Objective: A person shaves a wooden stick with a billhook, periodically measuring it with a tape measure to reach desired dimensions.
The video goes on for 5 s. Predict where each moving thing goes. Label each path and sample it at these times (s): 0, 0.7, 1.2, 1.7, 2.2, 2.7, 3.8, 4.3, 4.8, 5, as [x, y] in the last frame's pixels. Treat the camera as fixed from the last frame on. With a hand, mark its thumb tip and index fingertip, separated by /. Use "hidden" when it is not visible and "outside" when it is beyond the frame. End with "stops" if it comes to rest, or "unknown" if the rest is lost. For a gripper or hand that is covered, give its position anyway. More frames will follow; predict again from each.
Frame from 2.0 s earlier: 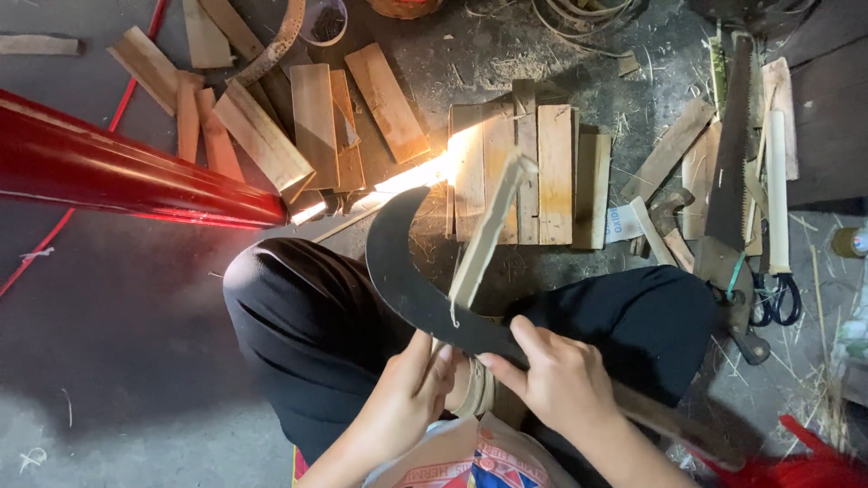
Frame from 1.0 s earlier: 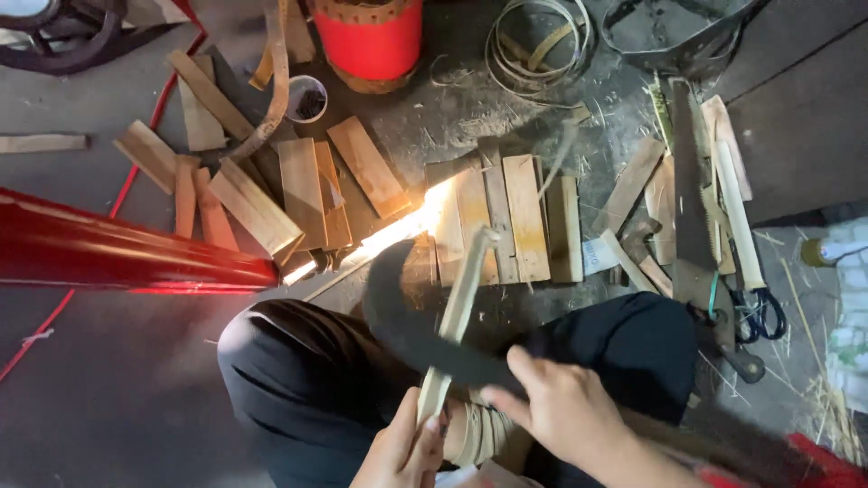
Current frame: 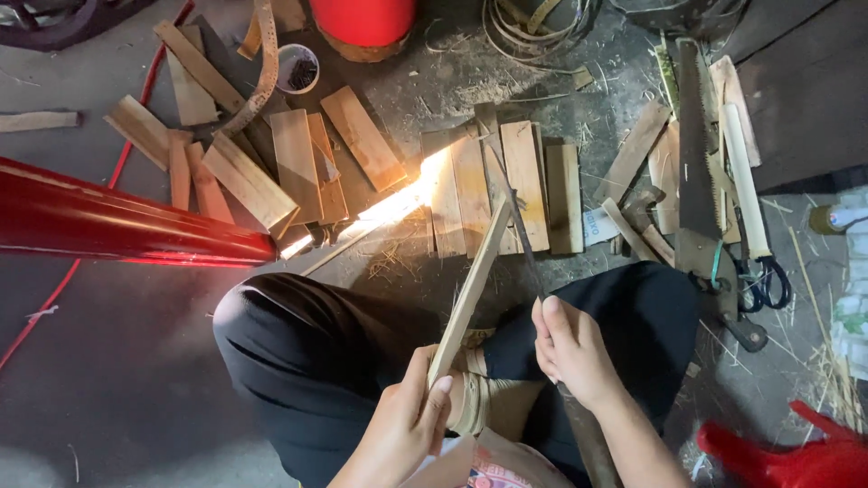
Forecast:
billhook with curved blade and wooden handle: [537, 285] [481, 369] [484, 370] [493, 362] [518, 319] [541, 270] [525, 291] [509, 294] [536, 250] [534, 261]
pale split bamboo stick: [469, 296] [453, 274] [454, 278] [449, 283] [447, 300] [442, 314] [433, 291] [423, 299] [424, 302] [401, 291]
left hand: [445, 379]/[453, 356] [428, 360]/[445, 385] [425, 379]/[438, 411] [416, 383]/[441, 360] [419, 391]/[444, 394] [411, 399]/[432, 408] [429, 294]/[449, 289] [421, 297]/[424, 273] [400, 306]/[410, 274] [421, 315]/[388, 260]
right hand: [552, 298]/[545, 339] [479, 387]/[503, 368] [479, 388]/[516, 360] [492, 378]/[523, 352] [522, 344]/[558, 332] [548, 292]/[580, 281] [517, 312]/[521, 333] [503, 309]/[504, 334] [533, 259]/[527, 289] [534, 280]/[521, 285]

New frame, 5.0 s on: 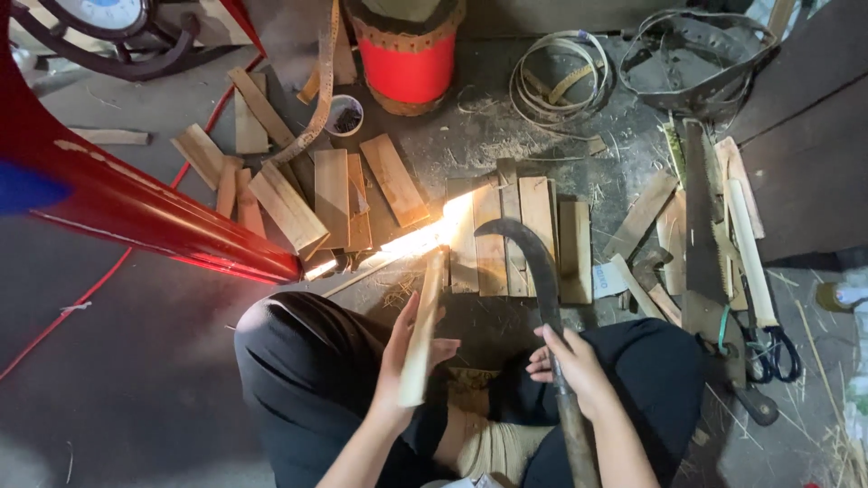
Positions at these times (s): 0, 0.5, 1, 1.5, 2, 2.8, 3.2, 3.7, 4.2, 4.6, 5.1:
billhook with curved blade and wooden handle: [549, 312] [544, 337] [561, 310] [496, 258] [500, 251] [499, 240] [489, 252] [504, 252] [501, 256] [499, 260] [488, 262]
pale split bamboo stick: [425, 323] [359, 191] [451, 111] [461, 98] [509, 88] [469, 95] [474, 94] [455, 92] [455, 80] [468, 85] [466, 84]
left hand: [442, 346]/[415, 294] [363, 143]/[361, 158] [463, 66]/[464, 88] [471, 56]/[474, 84] [530, 63]/[529, 67] [478, 93]/[485, 63] [490, 72]/[484, 64] [457, 49]/[464, 83] [459, 44]/[469, 76] [479, 51]/[483, 70] [476, 49]/[481, 66]
right hand: [548, 330]/[536, 334] [546, 384]/[530, 357] [543, 358]/[547, 343] [486, 288]/[497, 278] [494, 273]/[497, 282] [495, 259]/[488, 283] [480, 265]/[482, 276] [497, 276]/[497, 286] [493, 279]/[498, 290] [494, 285]/[498, 292] [482, 303]/[482, 317]

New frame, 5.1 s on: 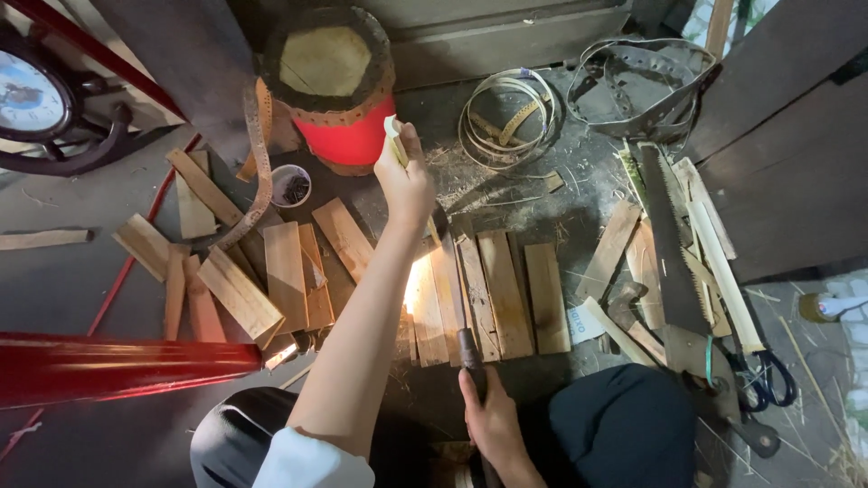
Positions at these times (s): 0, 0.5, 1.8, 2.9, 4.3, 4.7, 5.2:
billhook with curved blade and wooden handle: [464, 328] [468, 327] [472, 316] [460, 324] [542, 383] [513, 405] [493, 404]
pale split bamboo stick: [406, 163] [403, 164] [406, 156] [403, 161] [274, 344] [253, 454] outside
left hand: [409, 130]/[419, 141] [405, 135]/[414, 135] [413, 132]/[417, 127] [409, 138]/[406, 126] [136, 366]/[207, 338] outside/[164, 470] outside
right hand: [462, 376]/[465, 388] [468, 379]/[479, 380] [474, 353]/[475, 380] [460, 370]/[479, 374] [548, 442]/[544, 449] [533, 453]/[531, 486] [490, 425]/[476, 454]

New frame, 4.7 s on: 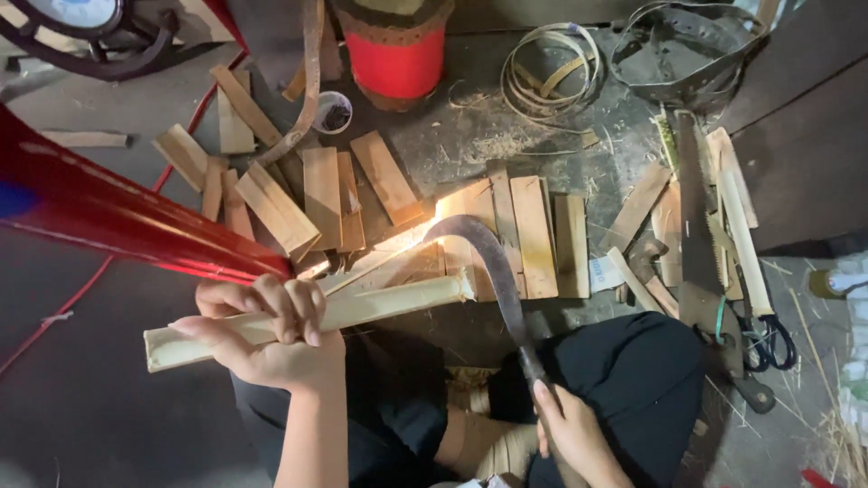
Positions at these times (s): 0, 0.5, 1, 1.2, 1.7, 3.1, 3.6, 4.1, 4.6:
billhook with curved blade and wooden handle: [525, 346] [516, 330] [526, 334] [518, 328] stops
pale split bamboo stick: [325, 313] [356, 370] [359, 355] [363, 346] [435, 341] [454, 319] [494, 308] [483, 289] [446, 304]
left hand: [174, 330]/[246, 314] [230, 373]/[300, 364] [236, 345]/[297, 343] [238, 324]/[297, 328] [355, 249]/[397, 277] [336, 234]/[350, 258] [271, 211]/[290, 238] [461, 307]/[438, 261] [457, 333]/[457, 292]
right hand: [541, 388]/[535, 418] [514, 346]/[497, 373] [542, 345]/[529, 382] [682, 328]/[646, 353] [558, 378]/[521, 367] [481, 392]/[478, 404] [511, 374]/[500, 389] [510, 360]/[493, 385] [510, 343]/[498, 349]

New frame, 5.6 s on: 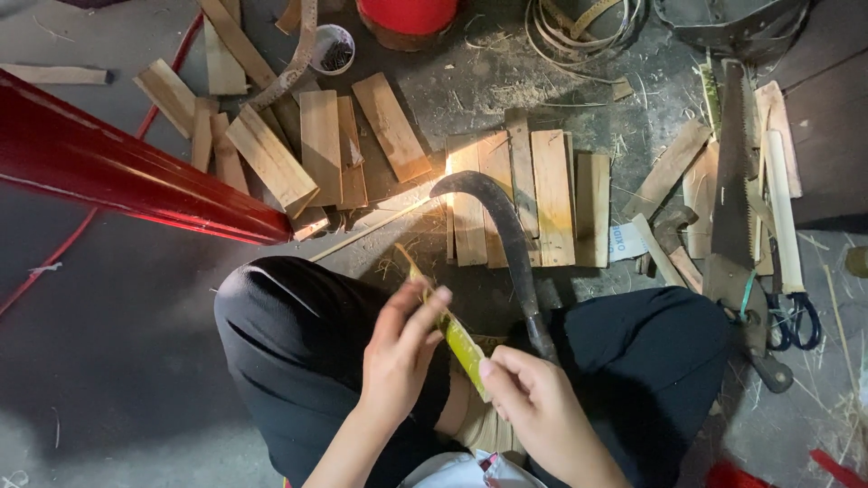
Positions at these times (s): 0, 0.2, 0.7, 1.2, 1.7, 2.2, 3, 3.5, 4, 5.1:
billhook with curved blade and wooden handle: [532, 314] [532, 314] [530, 314] [587, 295] [641, 245] [587, 243] [565, 246] stops
pale split bamboo stick: [454, 335] [456, 333] [393, 285] [463, 173] [492, 94] [489, 93] [490, 103] stops
left hand: [437, 338]/[444, 290] [440, 363]/[437, 308] [397, 305]/[401, 268] [454, 193]/[465, 142] [482, 121]/[488, 77] [483, 118]/[492, 71] stops
right hand: [486, 371]/[486, 398] [483, 356]/[487, 389] [546, 323]/[562, 317] [576, 343]/[548, 318] [554, 302]/[593, 220] [540, 308]/[569, 230] [546, 310]/[576, 226] [546, 313]/[576, 230] [548, 316]/[579, 231] [550, 322]/[578, 234]

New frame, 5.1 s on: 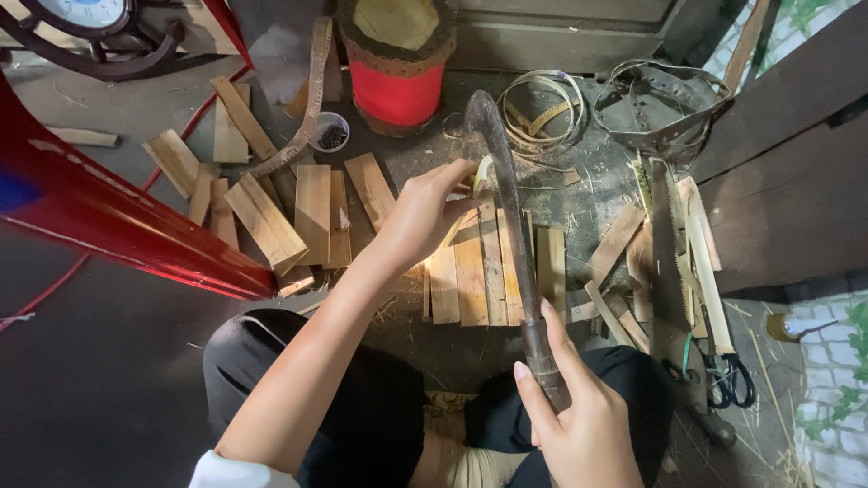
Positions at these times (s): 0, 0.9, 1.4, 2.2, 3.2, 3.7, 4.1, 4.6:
billhook with curved blade and wooden handle: [533, 314] [525, 314] [527, 318] [523, 307] [553, 318] [531, 302] stops
left hand: [469, 210]/[477, 170] [471, 217]/[444, 226] [464, 212]/[448, 228] [461, 209]/[448, 221] stops
right hand: [524, 380]/[545, 304] [516, 378]/[542, 305] [516, 379]/[543, 307] [511, 366]/[536, 300] [532, 389]/[569, 328] [521, 364]/[542, 297] stops

